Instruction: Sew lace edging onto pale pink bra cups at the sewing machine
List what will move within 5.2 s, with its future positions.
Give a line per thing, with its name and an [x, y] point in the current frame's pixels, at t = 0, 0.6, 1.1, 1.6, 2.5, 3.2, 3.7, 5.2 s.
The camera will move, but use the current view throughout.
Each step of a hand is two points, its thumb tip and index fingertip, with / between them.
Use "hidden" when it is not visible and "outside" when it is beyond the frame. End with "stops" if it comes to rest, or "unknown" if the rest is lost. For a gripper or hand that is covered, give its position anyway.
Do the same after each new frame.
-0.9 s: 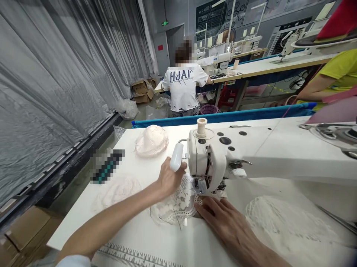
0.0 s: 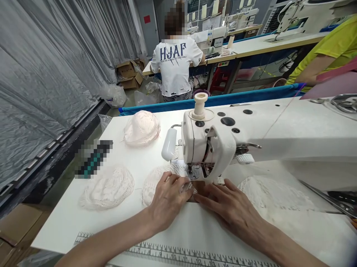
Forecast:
pale pink lace bra cup piece: [156, 185] [156, 185] [159, 187] [162, 186] [158, 182] [160, 167] [161, 166] [156, 168]
left hand: [189, 189]/[193, 189] [188, 190]/[194, 189] [189, 195]/[194, 195] [190, 196]/[194, 197] [187, 186]/[194, 184] [181, 177]/[188, 179] [185, 179]/[192, 182] [174, 179]/[182, 171]
right hand: [212, 198]/[196, 197] [212, 196]/[194, 193] [208, 189]/[194, 181] [200, 181]/[187, 170] [210, 194]/[196, 190] [205, 190]/[194, 184] [207, 191]/[193, 188] [202, 228]/[207, 234]

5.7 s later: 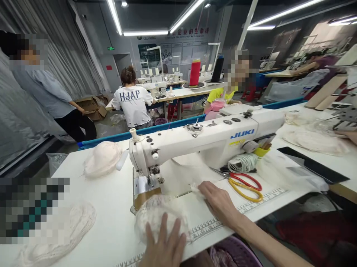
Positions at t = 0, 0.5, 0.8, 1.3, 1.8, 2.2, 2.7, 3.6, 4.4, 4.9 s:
pale pink lace bra cup piece: [161, 217] [199, 187] stops
pale pink lace bra cup piece: [202, 191] [220, 194] [158, 234] [172, 241] [168, 255] [162, 232] [169, 217] [154, 194] [153, 187] [153, 189]
left hand: [172, 250]/[184, 234] [189, 187]/[207, 201] [167, 214]/[165, 212] [166, 224]/[168, 222] [153, 244]/[148, 255] [138, 227]/[145, 222] [148, 203]/[150, 203] unknown
right hand: [209, 193]/[200, 193] [232, 199]/[219, 199] [167, 263]/[162, 241] [167, 233]/[166, 217] [160, 237]/[167, 238] [154, 211]/[163, 214] [157, 192]/[156, 190] [152, 197]/[151, 184] [157, 191]/[154, 196] [157, 194]/[152, 198]

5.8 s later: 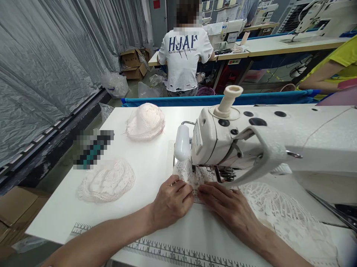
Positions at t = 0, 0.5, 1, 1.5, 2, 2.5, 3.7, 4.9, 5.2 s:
pale pink lace bra cup piece: [193, 178] [195, 176] [192, 171] [191, 169] [191, 168] [186, 158] [164, 226] [166, 226] [168, 224]
left hand: [190, 190]/[192, 197] [192, 190]/[195, 191] [196, 185]/[197, 176] [194, 185]/[196, 178] [191, 183]/[191, 183] [190, 181]/[197, 175] [155, 259]/[166, 254] [182, 188]/[188, 182] [178, 187]/[188, 182]
right hand: [211, 197]/[199, 195] [206, 199]/[199, 195] [203, 192]/[199, 173] [206, 196]/[200, 186] [208, 195]/[202, 190] [208, 187]/[205, 181] [204, 263]/[194, 244] [209, 215]/[199, 212] [209, 212]/[196, 207]

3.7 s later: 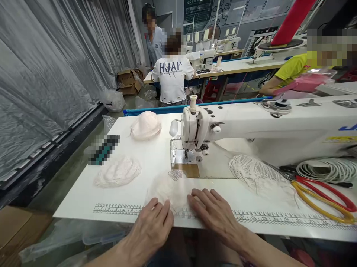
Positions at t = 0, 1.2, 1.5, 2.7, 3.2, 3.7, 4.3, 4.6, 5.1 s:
pale pink lace bra cup piece: [168, 191] [170, 192] [171, 190] [179, 181] [169, 156] [168, 153] [164, 151] stops
left hand: [163, 212]/[171, 210] [179, 167]/[183, 164] [176, 168]/[184, 164] [176, 165]/[183, 166] [180, 151]/[178, 160] [179, 151]/[181, 159] [183, 158]/[187, 161] [184, 162]/[187, 164] [184, 162]/[187, 164]
right hand: [196, 206]/[189, 199] [198, 179]/[192, 180] [198, 177]/[190, 176] [198, 173]/[190, 173] [193, 173]/[189, 166] stops

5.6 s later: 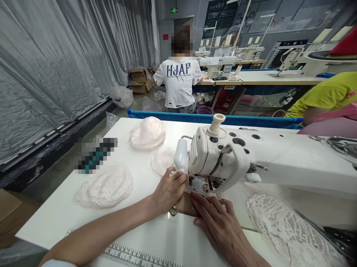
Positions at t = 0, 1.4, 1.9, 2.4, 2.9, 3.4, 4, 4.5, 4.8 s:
pale pink lace bra cup piece: [165, 162] hidden hidden hidden outside outside outside outside outside

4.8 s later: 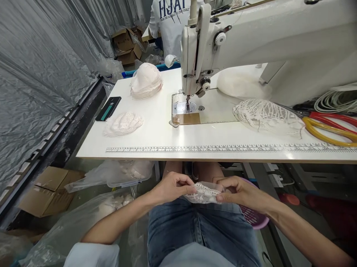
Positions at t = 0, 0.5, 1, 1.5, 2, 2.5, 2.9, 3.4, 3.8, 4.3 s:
pale pink lace bra cup piece: [204, 194] [194, 197] [193, 194] [197, 193] [200, 171] [207, 130] [208, 132] [204, 132] stops
left hand: [198, 190]/[197, 193] [199, 200]/[197, 200] [206, 204]/[196, 197] [193, 199]/[188, 195] [180, 177]/[179, 172] [193, 133]/[192, 135] [187, 134]/[191, 133] [185, 134]/[191, 129] stops
right hand: [215, 198]/[219, 203] [206, 201]/[208, 205] [202, 198]/[202, 202] [214, 205]/[212, 202] [220, 171]/[225, 174] [216, 136]/[215, 135] [193, 112]/[191, 116] [195, 112]/[194, 118] [194, 115]/[193, 120] [190, 111]/[192, 116]

